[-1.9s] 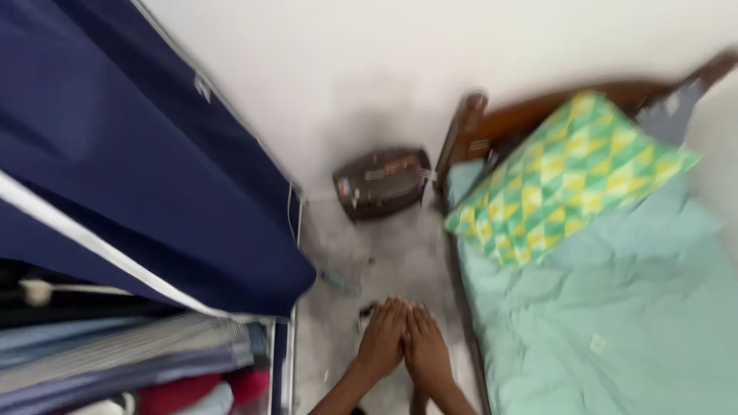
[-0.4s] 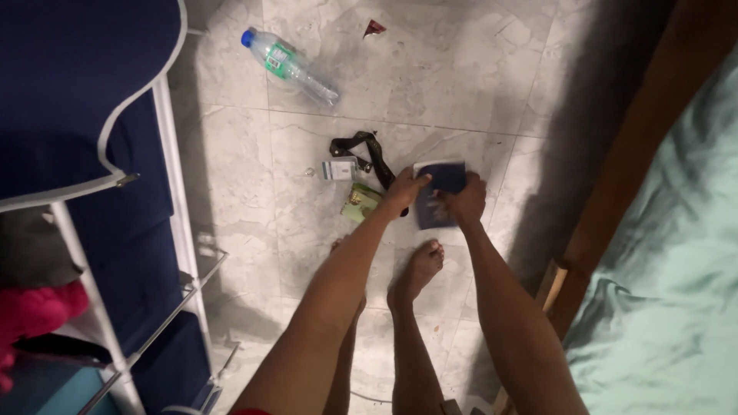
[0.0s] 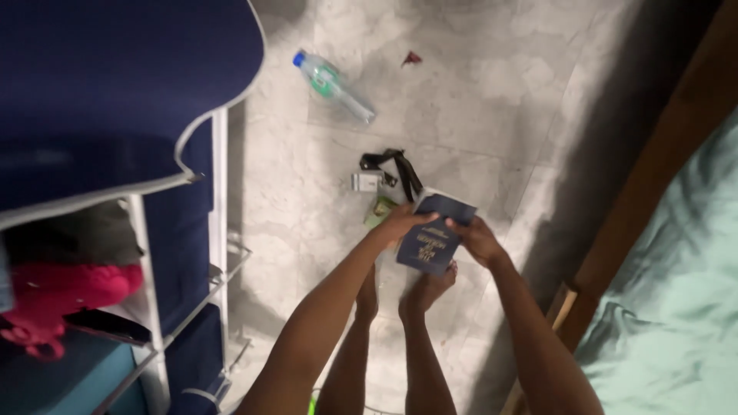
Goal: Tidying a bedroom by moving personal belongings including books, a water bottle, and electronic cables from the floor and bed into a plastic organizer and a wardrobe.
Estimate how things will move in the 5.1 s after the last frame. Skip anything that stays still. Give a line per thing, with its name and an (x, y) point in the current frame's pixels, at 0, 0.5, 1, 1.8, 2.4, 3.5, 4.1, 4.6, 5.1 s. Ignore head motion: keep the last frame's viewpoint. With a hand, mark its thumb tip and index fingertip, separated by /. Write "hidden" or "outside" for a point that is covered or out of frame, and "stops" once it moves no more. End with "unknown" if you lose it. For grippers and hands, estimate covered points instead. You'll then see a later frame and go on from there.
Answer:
dark blue book: (435, 233) (365, 219) (371, 273) (453, 338) outside outside outside hidden hidden
green box: (382, 211) (407, 223) (414, 271) hidden hidden hidden outside hidden hidden
black lanyard with ID card: (385, 173) (407, 185) (404, 216) hidden hidden hidden hidden hidden hidden
left hand: (436, 221)/(435, 212) (354, 203)/(356, 204) (353, 249)/(367, 251) (422, 297)/(452, 289) (496, 410)/(502, 359) outside outside outside outside
right hand: (450, 220)/(446, 214) (411, 235)/(423, 196) (414, 278)/(415, 256) (588, 385)/(590, 333) outside/(612, 391) outside outside outside outside

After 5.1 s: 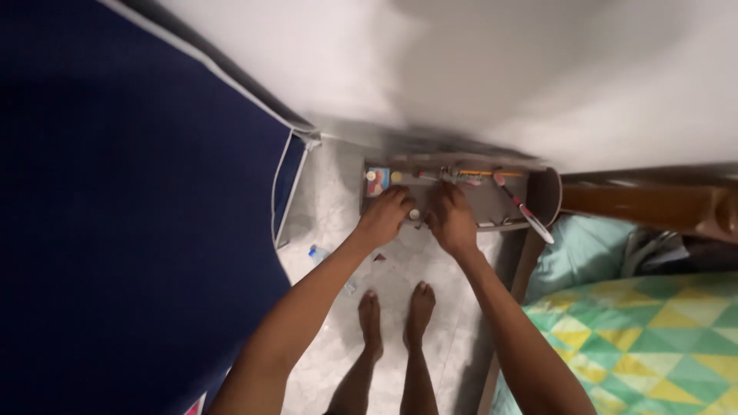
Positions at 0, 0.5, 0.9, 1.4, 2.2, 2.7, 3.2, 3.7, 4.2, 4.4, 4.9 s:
dark bead necklace: (459, 178) (438, 164) (436, 158) (422, 149) (402, 201) (384, 182) (394, 195) (412, 195) (427, 196) (424, 196) (417, 195)
pink and white toothbrush: (524, 210) (524, 210) (524, 210) (524, 210) (524, 210) (468, 180) (436, 176) (440, 187) (439, 181) (439, 186) (453, 184)
clear pen with red tip: (429, 176) (429, 176) (429, 176) (429, 176) (429, 176) (429, 176) (429, 176) (391, 200) (423, 183) (424, 191) (441, 180)
left hand: (398, 216)/(411, 204) (408, 218)/(408, 186) (423, 192)/(422, 192) (395, 147)/(397, 168) (399, 169)/(428, 191) (375, 202)/(388, 176) (383, 188)/(398, 174) (416, 203)/(412, 218) (421, 177)/(430, 190) (443, 194)/(436, 195) (411, 193)/(416, 188)
right hand: (432, 212)/(435, 188) (441, 185)/(444, 167) (418, 188)/(436, 169) (449, 159)/(453, 148) (400, 221)/(400, 206) (473, 191)/(477, 178) (438, 186)/(441, 171) (442, 193)/(450, 178) (432, 210)/(444, 175) (437, 214)/(441, 196) (458, 188)/(450, 175)

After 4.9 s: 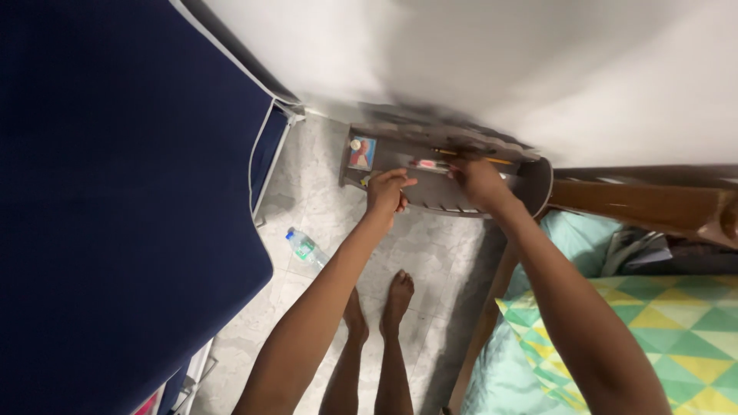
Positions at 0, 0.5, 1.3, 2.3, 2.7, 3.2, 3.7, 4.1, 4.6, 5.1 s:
dark bead necklace: (408, 182) (403, 180) hidden hidden (361, 188) (350, 178) hidden hidden hidden hidden
pink and white toothbrush: (447, 168) (443, 160) (436, 150) (462, 162) stops
clear pen with red tip: (432, 169) (435, 162) (419, 156) (442, 165) stops
small coins: (367, 166) (367, 166) (367, 166) (367, 166) (368, 182) (377, 170) (385, 169) (386, 166) (389, 161) (393, 168)
left hand: (403, 179)/(408, 172) (412, 181)/(411, 173) (429, 178)/(428, 179) (418, 174)/(425, 167) (355, 163)/(363, 161) (365, 169)/(367, 168) (385, 181)/(380, 169) (391, 187)/(387, 191) (396, 177)/(388, 191) (401, 206)/(395, 189)
right hand: (452, 174)/(445, 159) (455, 173)/(452, 166) (439, 176)/(440, 162) (455, 179)/(456, 172) (377, 197)/(372, 179) (398, 165)/(405, 153) (403, 164)/(404, 151) (401, 168)/(402, 157) (401, 168)/(406, 156) (396, 185)/(402, 182)

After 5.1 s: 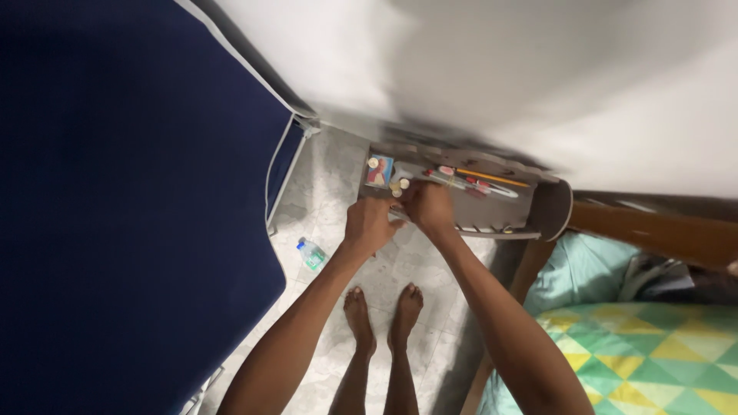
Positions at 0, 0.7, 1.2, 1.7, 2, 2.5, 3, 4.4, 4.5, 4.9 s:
brown plastic organizer: (465, 194) (465, 194) (480, 204) (458, 181) (441, 184) (434, 178) (427, 178) (348, 141) stops
left hand: (406, 222)/(400, 205) (393, 214)/(395, 208) (384, 196)/(370, 177) (358, 148)/(353, 142) (353, 157)/(339, 146) (342, 163)/(334, 137) (393, 195)/(400, 188) outside outside outside
right hand: (401, 200)/(407, 197) (402, 187)/(408, 185) (551, 222)/(581, 216) (529, 213)/(527, 217) (523, 213)/(521, 217) (515, 213)/(517, 216) (511, 215)/(514, 216) outside outside outside

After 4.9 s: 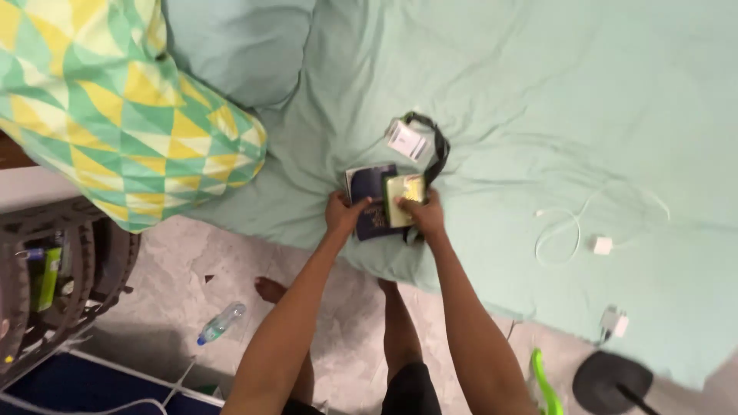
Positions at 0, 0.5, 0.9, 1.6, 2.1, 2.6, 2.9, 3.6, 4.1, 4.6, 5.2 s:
dark blue book: (371, 202) (356, 210) (245, 301) outside outside outside outside outside outside outside outside
green box: (405, 199) (393, 221) (324, 278) outside outside outside outside outside outside outside outside
black lanyard with ID card: (420, 141) (390, 157) (387, 173) (265, 271) (111, 299) (156, 314) (187, 308) (169, 278) (152, 280) (133, 282) (150, 243)
left hand: (370, 196)/(351, 192) (347, 209)/(342, 205) (218, 311)/(233, 294) outside outside outside outside outside outside outside outside
right hand: (399, 198)/(420, 188) (390, 231)/(387, 203) (316, 292)/(309, 258) outside outside outside outside outside outside outside outside

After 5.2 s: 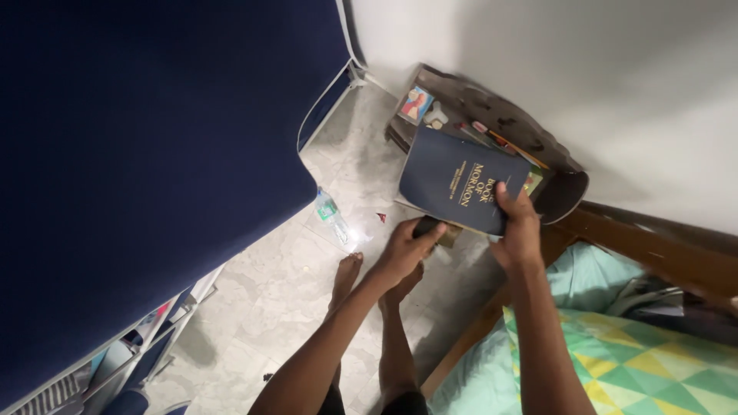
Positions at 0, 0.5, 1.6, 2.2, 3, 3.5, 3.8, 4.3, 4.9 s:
dark blue book: (465, 181) (459, 193) (428, 225) (439, 215) (482, 171) (483, 115) (485, 124) (487, 142) (490, 168)
black lanyard with ID card: (435, 231) (400, 225) (396, 274) (398, 259) (424, 203) (470, 130) (467, 138) (461, 160) (474, 178)
left hand: (443, 229)/(435, 242) (391, 216)/(397, 229) (393, 244)/(388, 247) (401, 240)/(402, 241) (419, 184)/(411, 190) (454, 115)/(449, 117) (457, 122)/(445, 127) (457, 143)/(453, 131) (461, 167)/(468, 156)
right hand: (502, 186)/(493, 171) (491, 194)/(488, 179) (453, 237)/(438, 226) (462, 230)/(452, 220) (498, 188)/(488, 186) (511, 133)/(510, 130) (500, 156)/(513, 147) (487, 182)/(494, 170) (479, 205)/(490, 198)

